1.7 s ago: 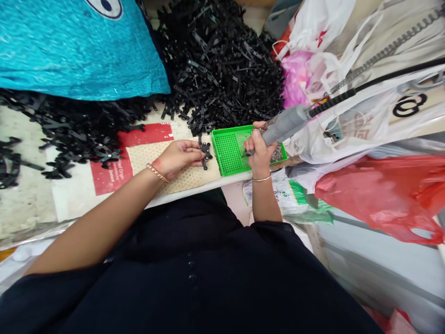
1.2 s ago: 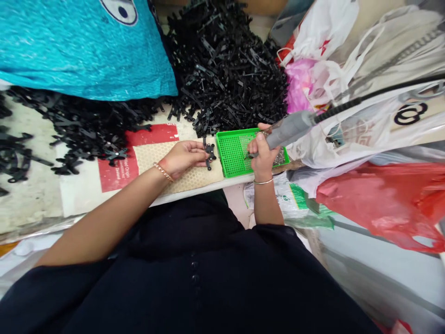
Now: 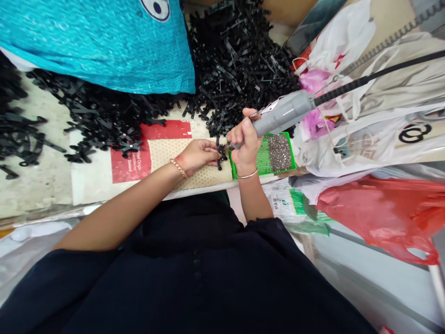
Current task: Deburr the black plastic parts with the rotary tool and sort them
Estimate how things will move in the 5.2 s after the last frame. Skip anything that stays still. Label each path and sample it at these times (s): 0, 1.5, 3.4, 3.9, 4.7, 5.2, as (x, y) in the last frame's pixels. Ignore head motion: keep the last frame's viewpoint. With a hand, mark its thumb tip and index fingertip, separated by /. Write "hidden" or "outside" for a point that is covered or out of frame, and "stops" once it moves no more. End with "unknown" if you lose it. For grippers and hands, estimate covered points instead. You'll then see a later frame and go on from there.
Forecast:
grey corded rotary tool: (275, 117) (248, 161) hidden hidden (303, 125) (303, 125)
black plastic linkage part: (221, 152) (194, 160) hidden hidden hidden hidden
black plastic linkage part: hidden hidden hidden hidden (112, 146) (128, 151)
left hand: (226, 159)/(222, 152) (204, 150)/(199, 145) (34, 147)/(32, 142) outside/(15, 146) (97, 172)/(102, 154) (132, 167)/(141, 154)
right hand: (247, 114)/(244, 114) (255, 142)/(260, 128) unknown

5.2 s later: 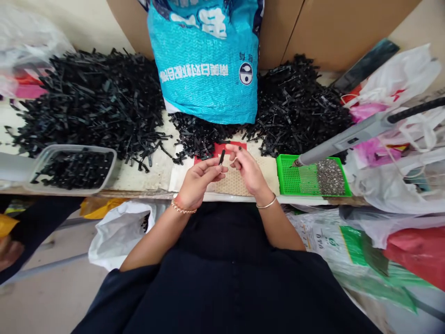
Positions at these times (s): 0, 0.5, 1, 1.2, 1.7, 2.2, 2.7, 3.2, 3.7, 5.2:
black plastic linkage part: (222, 158) (228, 162) (230, 162) (230, 162) (229, 162) (230, 162) (227, 163) (215, 170) (227, 165) (237, 174)
left hand: (225, 167)/(224, 162) (226, 168)/(226, 164) (230, 166)/(228, 167) (230, 166)/(229, 167) (231, 165)/(229, 169) (231, 165)/(228, 167) (227, 160)/(221, 168) (216, 166)/(213, 172) (225, 165)/(224, 168) (240, 175)/(235, 180)
right hand: (234, 154)/(225, 151) (230, 168)/(229, 165) (232, 167)/(229, 165) (233, 166)/(230, 164) (233, 167)/(229, 161) (233, 168)/(229, 167) (236, 159)/(229, 157) (231, 144)/(225, 145) (230, 164)/(228, 161) (238, 171)/(237, 160)

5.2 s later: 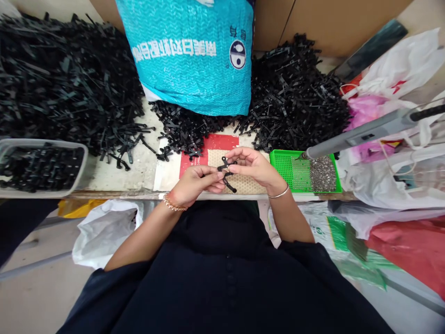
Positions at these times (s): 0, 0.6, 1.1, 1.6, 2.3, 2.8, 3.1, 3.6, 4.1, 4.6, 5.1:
grey corded rotary tool: (362, 135) (362, 135) (362, 135) (362, 135) (362, 135) (362, 135) (362, 135) (355, 112) (374, 167) (366, 167) (365, 168)
black plastic linkage part: (226, 173) (225, 171) (222, 167) (213, 162) (215, 159) (236, 159) (243, 157) (265, 169) stops
left hand: (230, 176)/(225, 179) (228, 172)/(223, 177) (225, 168)/(219, 172) (222, 166)/(209, 154) (255, 215)/(254, 193) (235, 169)/(237, 159) (253, 163)/(247, 163) (273, 169)/(267, 168) stops
right hand: (227, 171)/(227, 158) (225, 165)/(225, 158) (222, 162)/(222, 153) (219, 171)/(218, 163) (213, 155)/(210, 140) (239, 170)/(237, 157) (247, 172)/(246, 161) (314, 122)/(327, 101) (337, 159)/(324, 155) (331, 161)/(317, 159) (327, 161)/(316, 159)

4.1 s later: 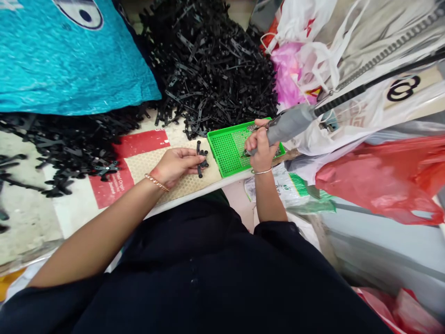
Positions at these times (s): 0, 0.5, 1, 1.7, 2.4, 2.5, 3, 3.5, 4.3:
grey corded rotary tool: (283, 127) (280, 129) (278, 130) (276, 129) (279, 128) (279, 128) (279, 129) (278, 131) (234, 109)
right hand: (259, 127)/(253, 124) (255, 130)/(250, 130) (253, 132)/(249, 130) (250, 132)/(247, 129) (253, 132)/(251, 131) (252, 132)/(250, 131) (253, 132)/(251, 131) (254, 132)/(252, 129) (218, 105)/(210, 105)

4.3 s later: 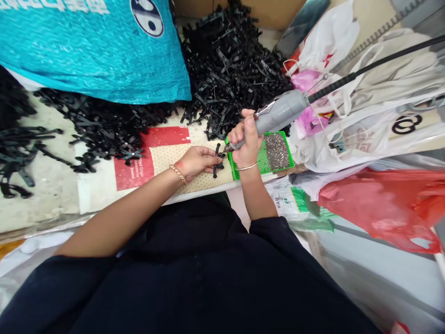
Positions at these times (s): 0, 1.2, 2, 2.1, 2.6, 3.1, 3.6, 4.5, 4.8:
grey corded rotary tool: (271, 119) (269, 122) (266, 122) (264, 121) (260, 116) (300, 146) (294, 147) (276, 130) (271, 129)
right hand: (252, 113)/(239, 113) (240, 120)/(233, 116) (237, 123)/(229, 117) (235, 123)/(229, 120) (237, 121)/(230, 115) (280, 142)/(275, 137) (275, 143)/(270, 140) (253, 128)/(244, 124) (248, 126)/(238, 126)

